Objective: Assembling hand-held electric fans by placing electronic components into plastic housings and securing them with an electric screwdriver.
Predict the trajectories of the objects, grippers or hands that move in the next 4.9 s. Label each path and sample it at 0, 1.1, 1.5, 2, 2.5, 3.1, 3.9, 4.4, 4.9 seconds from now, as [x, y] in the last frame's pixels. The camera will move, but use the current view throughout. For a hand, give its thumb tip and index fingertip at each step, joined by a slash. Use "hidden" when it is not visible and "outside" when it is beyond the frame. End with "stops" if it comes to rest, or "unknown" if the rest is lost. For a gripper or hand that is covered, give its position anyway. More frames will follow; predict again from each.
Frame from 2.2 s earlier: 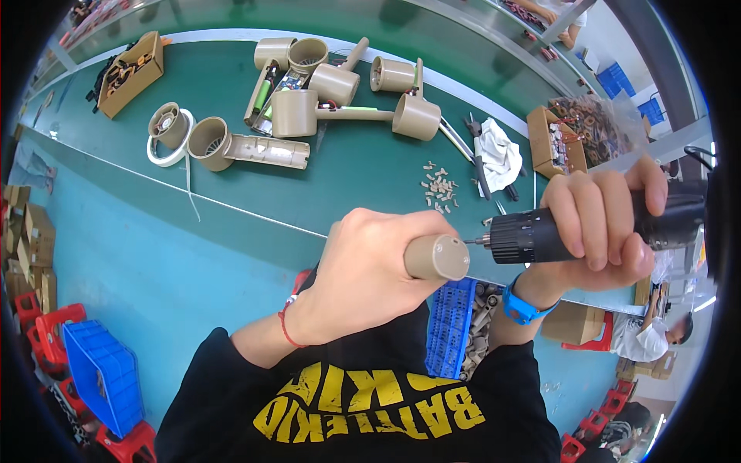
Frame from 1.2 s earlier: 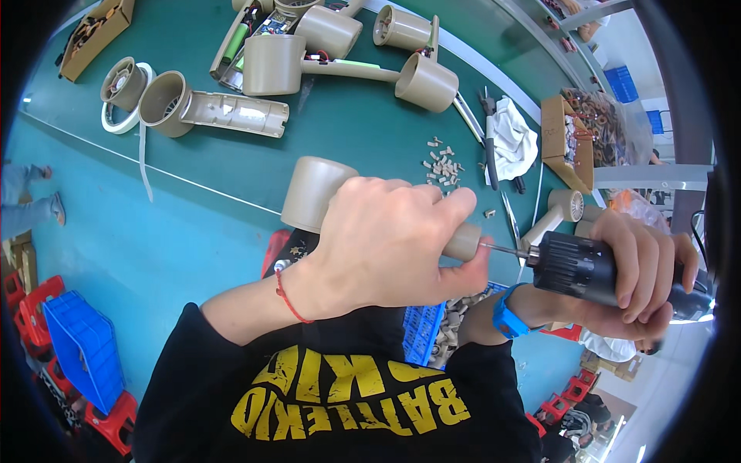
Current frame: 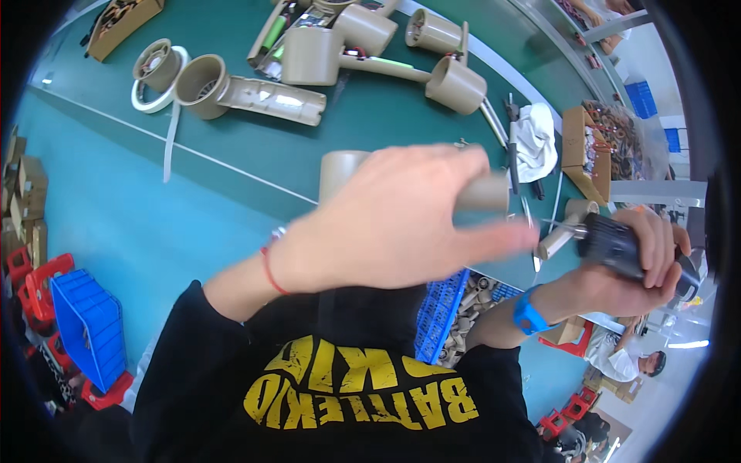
beige hand-held fan: [405, 191] [396, 147] [398, 147] [411, 157] [413, 165] [414, 199] [400, 245] [393, 248] [384, 205]
black electric screwdriver: [631, 252] [561, 242] [572, 240] [605, 253] [597, 246] [626, 232] [621, 307] [618, 307] [599, 234]
left hand: [501, 222]/[472, 188] [452, 82]/[447, 100] [445, 81]/[443, 97] [478, 117]/[471, 130] [464, 107]/[460, 115] [489, 155]/[484, 159] [477, 296]/[468, 265] [468, 287]/[454, 257] [455, 221]/[449, 207]
right hand: [674, 276]/[679, 260] [579, 240]/[595, 212] [593, 240]/[604, 206] [658, 285]/[654, 210] [649, 264]/[641, 209] [672, 250]/[639, 187] [677, 333]/[677, 322] [674, 348]/[675, 331] [646, 261]/[638, 219]

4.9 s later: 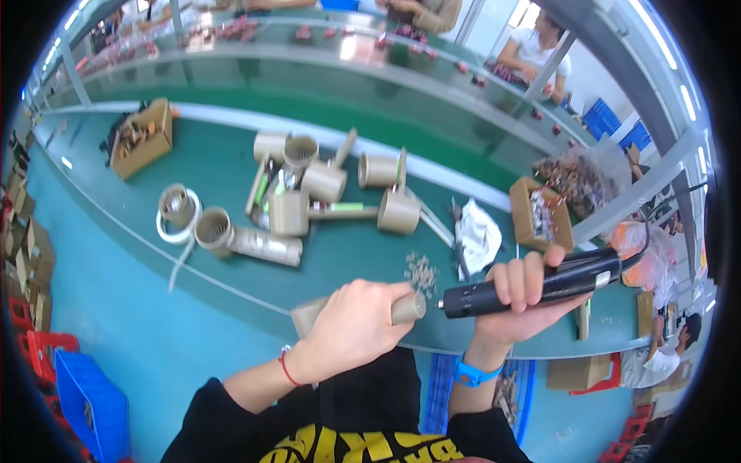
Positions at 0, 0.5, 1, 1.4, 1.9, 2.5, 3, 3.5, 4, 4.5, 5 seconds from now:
beige hand-held fan: [353, 315] [349, 296] [352, 281] [354, 289] [341, 286] [355, 291] [344, 288] [372, 311] [402, 327] [385, 357] [387, 360]
black electric screwdriver: [533, 286] [549, 280] [546, 271] [540, 274] [546, 274] [519, 277] [554, 243] [517, 233] [506, 245] stops
left hand: [410, 317]/[404, 307] [426, 311]/[399, 296] [422, 288]/[398, 284] [423, 297]/[398, 291] [406, 292]/[394, 281] [398, 299]/[404, 285] [396, 296]/[390, 279] [410, 249]/[422, 259] [364, 247]/[398, 250] [366, 278]/[377, 296] [369, 284]/[381, 302]
right hand: [595, 282]/[561, 257] [599, 281]/[580, 251] [612, 265]/[589, 244] [610, 269]/[589, 241] [612, 274]/[589, 246] [582, 281]/[546, 245] [596, 225]/[545, 213] [513, 231]/[531, 209] [402, 392]/[429, 327] [381, 416]/[402, 352] [385, 419]/[403, 359]

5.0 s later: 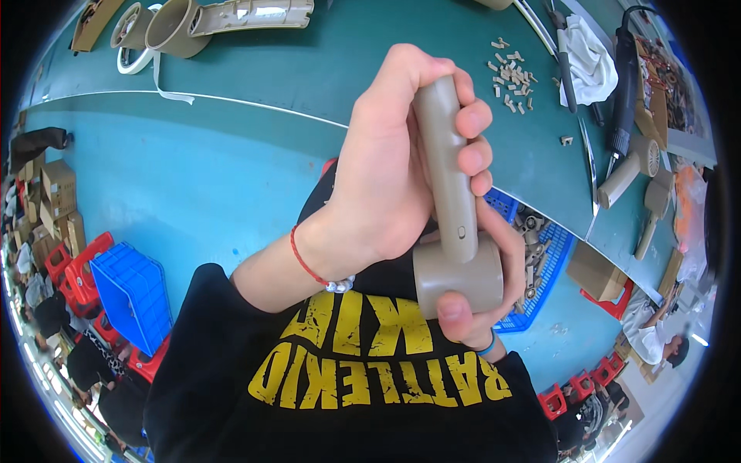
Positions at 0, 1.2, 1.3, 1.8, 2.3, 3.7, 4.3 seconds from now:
beige hand-held fan: [455, 206] [446, 203] [446, 206] [435, 199] [484, 218] [417, 213] [423, 160]
left hand: [439, 54]/[459, 93] [468, 74]/[480, 68] [468, 75]/[480, 68] [454, 79]/[471, 61] [435, 278]/[471, 193] [388, 288]/[402, 125] [380, 62]/[384, 91]
right hand: [429, 303]/[471, 204] [393, 340]/[461, 196] [393, 350]/[459, 205] [381, 340]/[461, 203] [529, 255]/[586, 130] [489, 254]/[496, 241] [459, 238]/[497, 166]

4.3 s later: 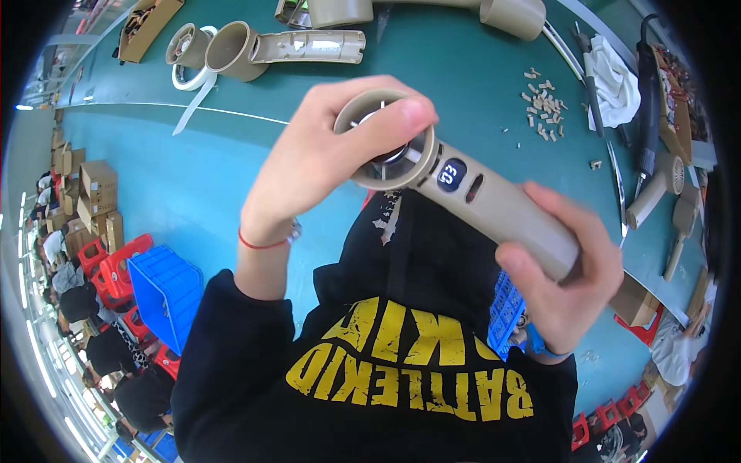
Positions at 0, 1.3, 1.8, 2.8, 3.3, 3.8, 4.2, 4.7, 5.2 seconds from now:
beige hand-held fan: [463, 185] [416, 125] [427, 131] [482, 228] [477, 238] [475, 258] [488, 254] [487, 261] [480, 277]
left hand: [426, 99]/[428, 121] [438, 158]/[450, 163] [420, 128]/[463, 143] [462, 265]/[482, 140] [464, 294]/[466, 156] [469, 312]/[472, 197] [468, 325]/[489, 170] [470, 309]/[498, 204] [467, 308]/[487, 222]
right hand: [494, 257]/[530, 190] outside [508, 72]/[503, 90] [488, 270]/[527, 225] [491, 285]/[535, 245] [483, 302]/[530, 260] [498, 299]/[535, 250] [494, 304]/[544, 262] [527, 331]/[526, 276]

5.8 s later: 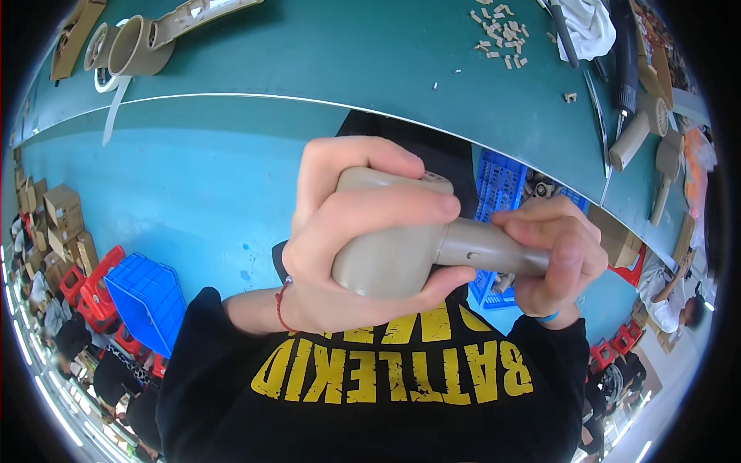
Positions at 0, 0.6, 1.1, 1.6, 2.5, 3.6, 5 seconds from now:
beige hand-held fan: [443, 242] [406, 270] [414, 249] [400, 228] [395, 208] [426, 225] [420, 216]
black electric screwdriver: [625, 56] [625, 56] [625, 56] [628, 51] [585, 13] [665, 207] [676, 265]
left hand: [452, 278]/[432, 200] [423, 280]/[411, 233] [448, 221]/[431, 264] [452, 213]/[425, 236] [446, 191]/[425, 207] [499, 211]/[505, 187] [503, 243]/[471, 224]
right hand: [554, 237]/[514, 226] [450, 198]/[457, 229] [610, 107]/[610, 98] [619, 41]/[642, 37] unknown

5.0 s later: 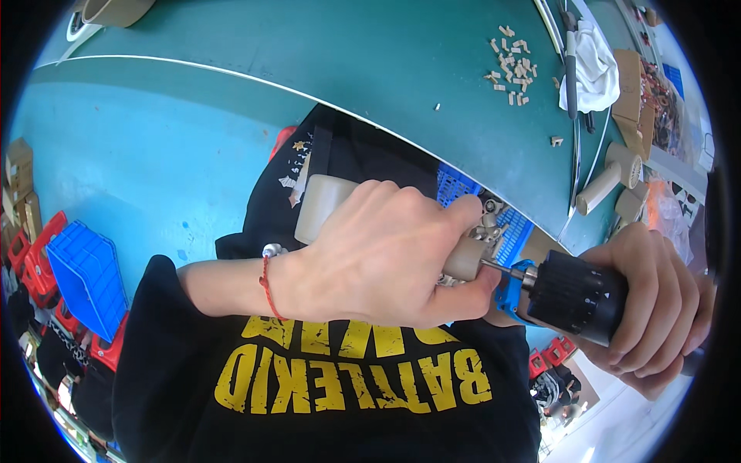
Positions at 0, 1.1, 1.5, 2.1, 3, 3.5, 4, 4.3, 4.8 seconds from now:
beige hand-held fan: [388, 235] [367, 200] [376, 208] [379, 208] [371, 215] [371, 199] [420, 143] [427, 124] [440, 123]
black electric screwdriver: [625, 310] [632, 248] [629, 259] [629, 275] [621, 310] [662, 243] [622, 129] [643, 124] [643, 124]
left hand: [468, 273]/[440, 251] [450, 217]/[467, 196] [459, 222]/[471, 202] [455, 229]/[455, 205] [442, 255]/[415, 242] [376, 101]/[405, 168] outside/[460, 32] outside/[465, 19] outside/[459, 9]
right hand: [661, 371]/[677, 334] [678, 303]/[695, 268] [670, 321]/[690, 282] [662, 357]/[687, 308] [634, 402]/[668, 347] [699, 248]/[695, 200] [617, 113]/[631, 114] [586, 141]/[601, 122] [554, 147]/[557, 136]

